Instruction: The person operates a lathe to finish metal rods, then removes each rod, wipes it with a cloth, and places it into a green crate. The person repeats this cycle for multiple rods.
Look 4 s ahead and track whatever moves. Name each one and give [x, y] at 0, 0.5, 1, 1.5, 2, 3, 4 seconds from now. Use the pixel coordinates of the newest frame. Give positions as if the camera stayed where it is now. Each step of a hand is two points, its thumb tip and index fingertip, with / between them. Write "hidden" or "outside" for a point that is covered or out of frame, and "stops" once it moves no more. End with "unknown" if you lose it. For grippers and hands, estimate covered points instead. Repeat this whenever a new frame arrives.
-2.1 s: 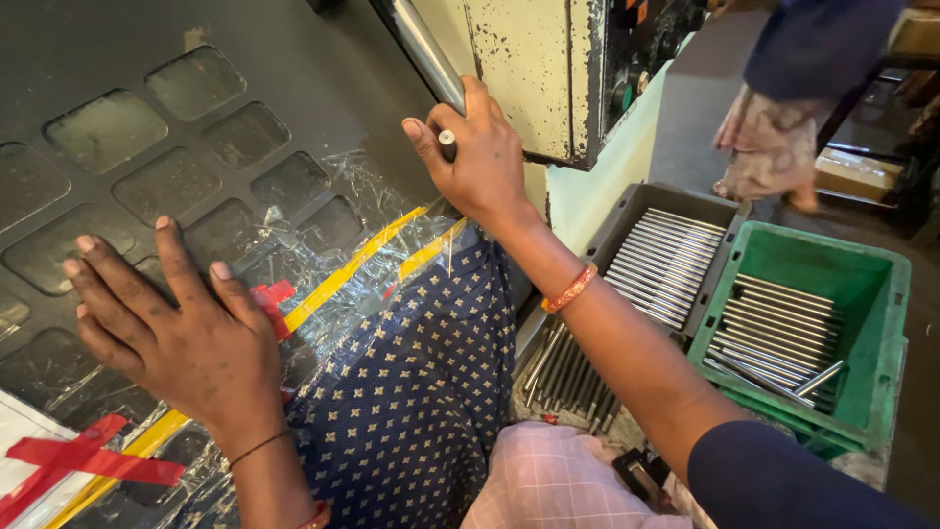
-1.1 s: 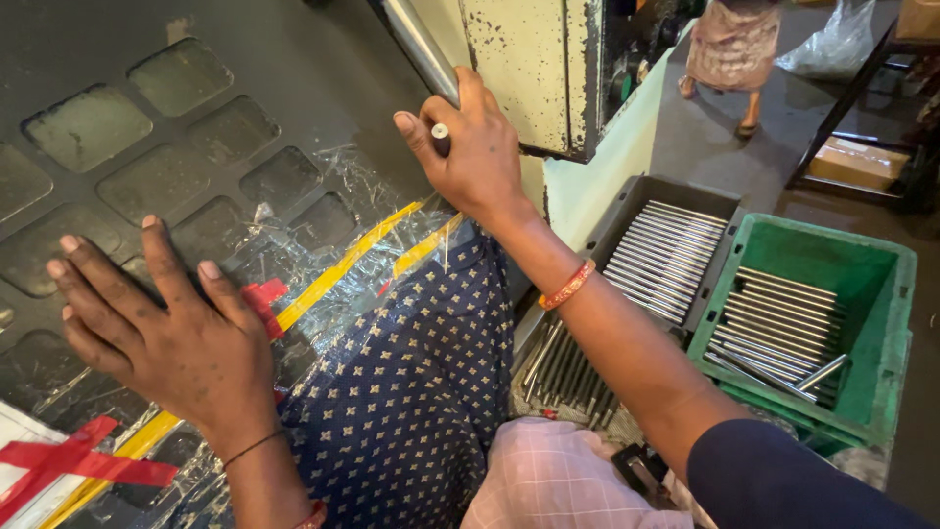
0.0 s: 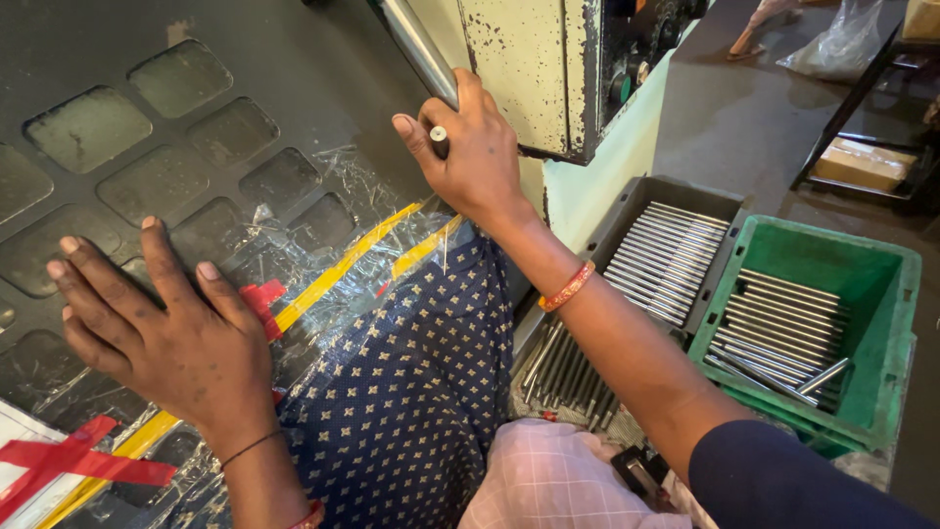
grey sliding lathe door with steel handle: [176, 223] [176, 223] [176, 223] [176, 223] [176, 223] [150, 262] outside
dark unfinished steel rod: [439, 141] [439, 142] [440, 140] [441, 141] [442, 137] [468, 136] [415, 352]
left hand: [204, 264]/[150, 223] [201, 264]/[148, 221] [199, 266]/[145, 224] [196, 266]/[148, 229] [195, 265]/[144, 232] [205, 286]/[139, 243] [140, 352]/[19, 329]
right hand: [398, 122]/[428, 127] [397, 123]/[426, 125] [397, 124]/[426, 125] [397, 124]/[428, 126] [400, 119]/[430, 123] [430, 113]/[450, 135] [379, 329]/[322, 382]

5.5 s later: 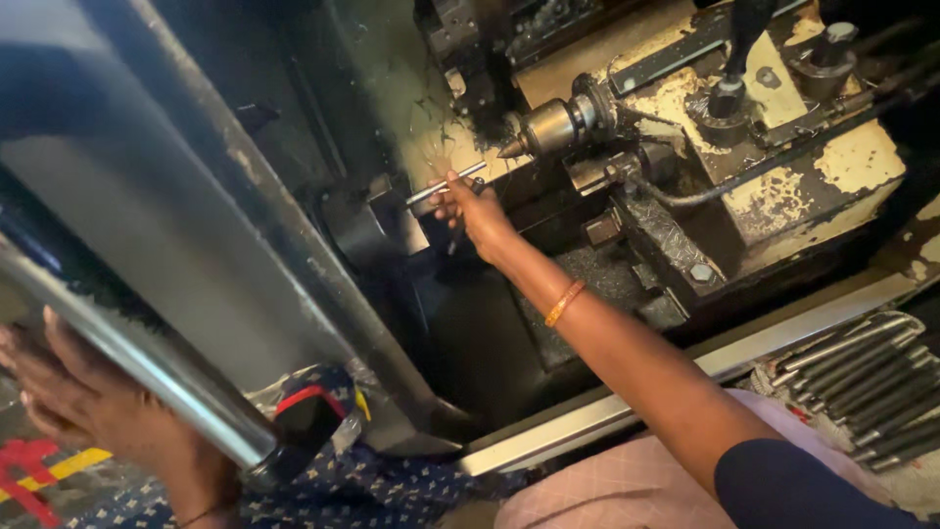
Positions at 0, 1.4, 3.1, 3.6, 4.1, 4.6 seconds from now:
dark unfinished steel rod: [457, 231] [450, 195] [434, 234] stops
shiny machined steel rod: [445, 184] [465, 160] [497, 198] [899, 252] outside outside
left hand: [175, 335]/[47, 322] [160, 344]/[39, 335] [115, 367]/[35, 333] [134, 378]/[62, 346] unknown
right hand: [451, 177]/[434, 188] [488, 157]/[464, 163] [494, 179]/[477, 187] [864, 252]/[851, 257] outside outside

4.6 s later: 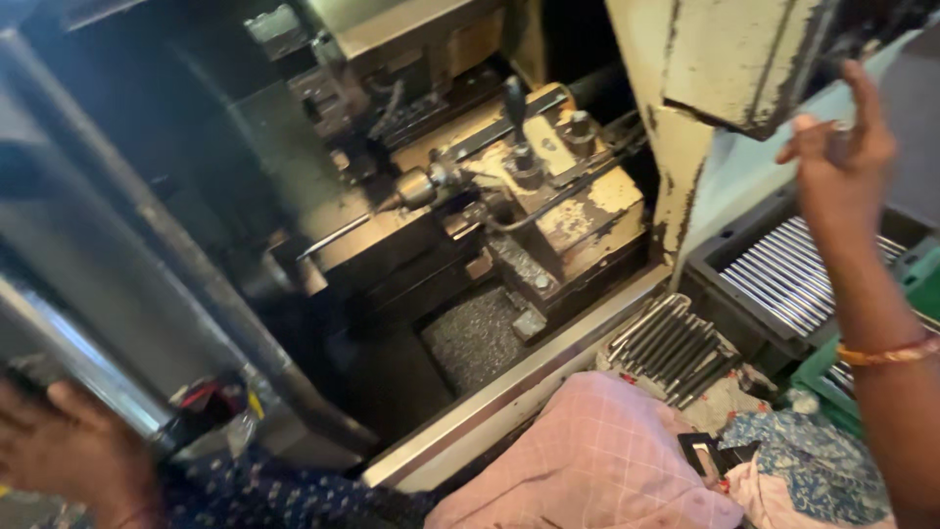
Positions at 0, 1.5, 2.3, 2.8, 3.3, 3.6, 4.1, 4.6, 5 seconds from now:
grey sliding lathe door with steel handle: [66, 331] [100, 313] [218, 222] [257, 219] [204, 374] stops
shiny machined steel rod: [837, 137] [819, 149] [623, 343] [599, 392] [651, 407] [649, 439] [647, 436] [642, 437] [652, 416]
flat dark double-ended snap gauge: hidden hidden hidden hidden [639, 461] [639, 461] [651, 466] [642, 460] [635, 433]
left hand: [56, 381]/outside [198, 312]/[257, 310] [514, 112]/[514, 131] [548, 113]/[547, 126] [524, 278]/[547, 260] [524, 408]/[579, 417] [582, 435]/[614, 440] [578, 440]/[606, 445] [589, 443]/[595, 434]
right hand: [804, 128]/[844, 84] [773, 136]/[803, 105] [621, 352]/[598, 319] [598, 398]/[587, 377] [649, 419]/[646, 407] [650, 450]/[648, 428] [654, 459]/[645, 429] [652, 461]/[646, 429] [652, 434]/[645, 409]

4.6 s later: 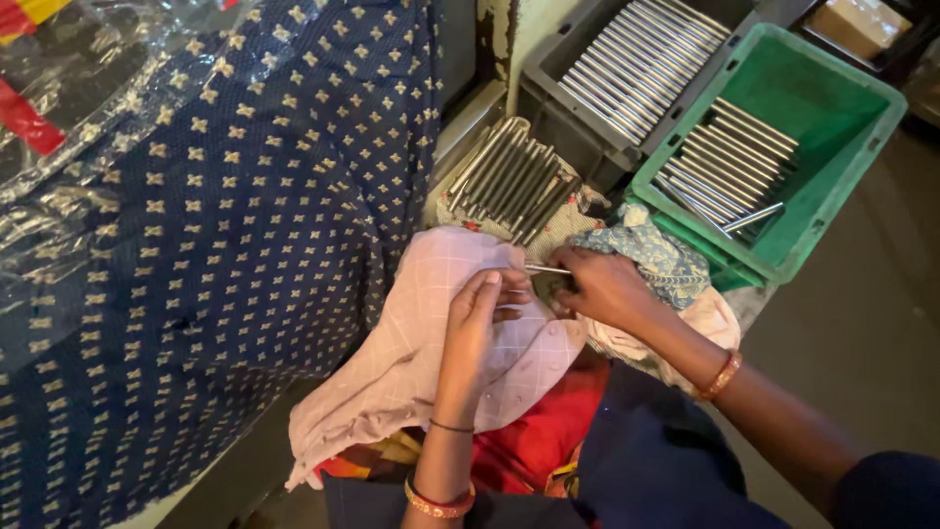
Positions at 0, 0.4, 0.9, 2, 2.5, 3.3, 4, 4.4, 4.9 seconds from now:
shiny machined steel rod: [551, 270] [566, 247] [557, 241] [483, 368] [473, 343] [432, 349] [446, 337] [580, 214] [598, 227]
flat dark double-ended snap gauge: [549, 292] [547, 266] [538, 295] [419, 306] [406, 334] [425, 343] [441, 337] [498, 278] hidden
left hand: [493, 277]/[520, 280] [506, 278]/[510, 269] [532, 269]/[518, 271] [380, 296]/[416, 313] [373, 293]/[406, 335] [403, 296]/[426, 349] [415, 293]/[448, 337] [467, 249]/[493, 274] [528, 241]/[523, 233]
right hand: [560, 292]/[555, 263] [565, 264]/[559, 241] [544, 271]/[537, 265] [507, 385]/[485, 361] [499, 359]/[489, 362] [461, 358]/[466, 365] [471, 341]/[483, 354] [596, 246]/[569, 245] [591, 243]/[587, 250]

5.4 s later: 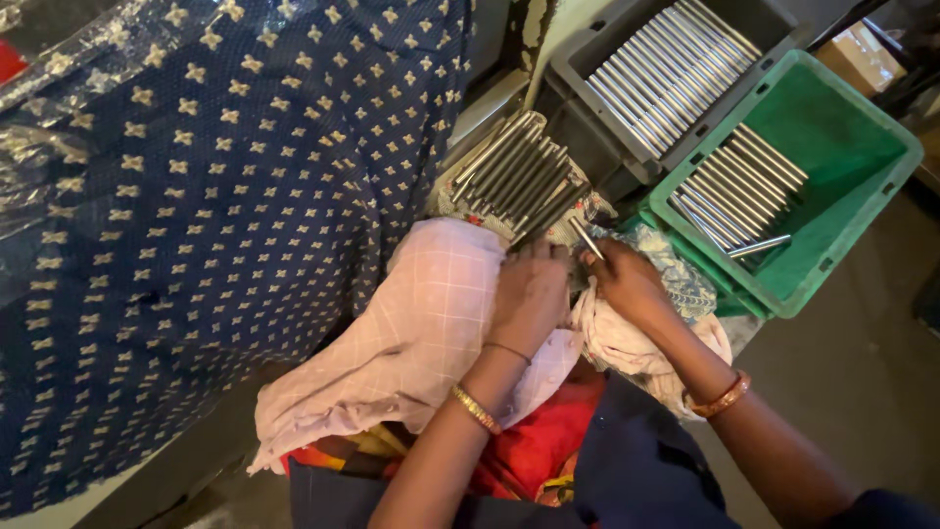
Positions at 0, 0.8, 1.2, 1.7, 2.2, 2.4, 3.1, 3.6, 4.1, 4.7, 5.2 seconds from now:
shiny machined steel rod: [589, 241] [644, 235] [609, 213] [513, 330] [514, 329] [514, 320] [610, 237] [600, 229] [641, 223] [636, 219] [462, 335]
thin metal snap gauge: hidden [558, 252] [526, 267] [486, 313] [497, 319] [499, 310] hidden hidden hidden hidden hidden
small black block gauge: hidden hidden hidden hidden hidden hidden hidden hidden hidden [520, 275] [445, 330]
left hand: [557, 283]/[553, 265] [564, 261]/[566, 255] [502, 235]/[523, 251] [469, 269]/[489, 297] [480, 272]/[505, 305] [481, 267]/[504, 292] [549, 259]/[548, 252] [577, 301]/[559, 260] [592, 288]/[573, 251] [495, 238]/[514, 244] [414, 286]/[445, 310]
right hand: [589, 259]/[591, 253] [616, 240]/[608, 227] [646, 256]/[622, 231] [526, 347]/[520, 333] [527, 342]/[521, 358] [533, 335]/[528, 351] [622, 252]/[604, 269] [612, 243]/[595, 257] [624, 228]/[624, 224] [639, 267]/[614, 218] [488, 363]/[480, 349]

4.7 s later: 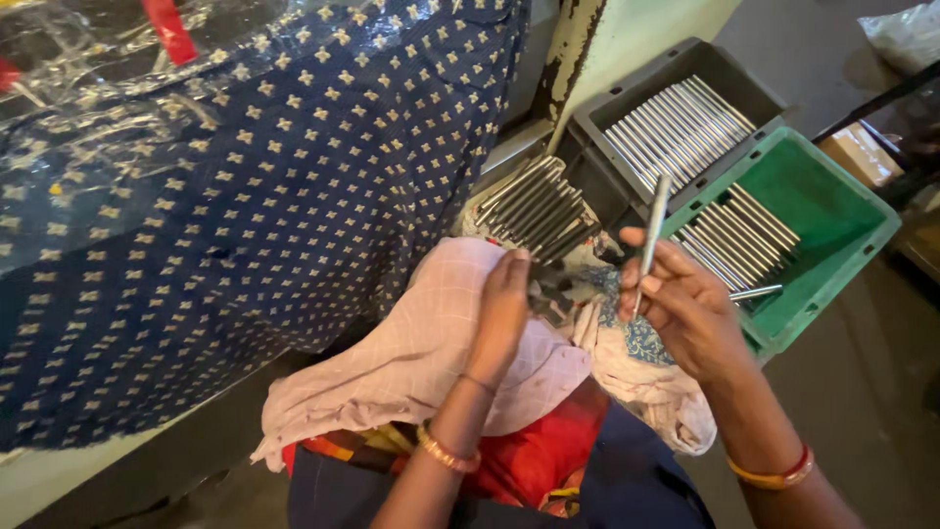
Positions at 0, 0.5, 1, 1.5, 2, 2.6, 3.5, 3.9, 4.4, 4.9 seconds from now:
shiny machined steel rod: [651, 242] [492, 327] [469, 328] [499, 335] [634, 218] [736, 86] [706, 116] [709, 121] [722, 103] [721, 114]
small black block gauge: [540, 291] [478, 321] [468, 326] [494, 316] [577, 305] [585, 293] hidden hidden hidden hidden
left hand: [521, 255]/[537, 263] [456, 279]/[480, 303] [446, 280]/[468, 310] [470, 283]/[492, 313] [570, 279]/[560, 280] [583, 291]/[574, 284] [574, 292]/[579, 284] [576, 293]/[579, 284] [568, 296]/[576, 286] [564, 298]/[573, 289]
right hand: [651, 283]/[632, 241] [513, 354]/[507, 343] [493, 350]/[483, 354] [488, 354]/[488, 353] [617, 235]/[620, 225] [739, 87]/[740, 84] [714, 132]/[715, 112] [712, 139]/[714, 124] [737, 117]/[735, 110] [722, 130]/[714, 118]

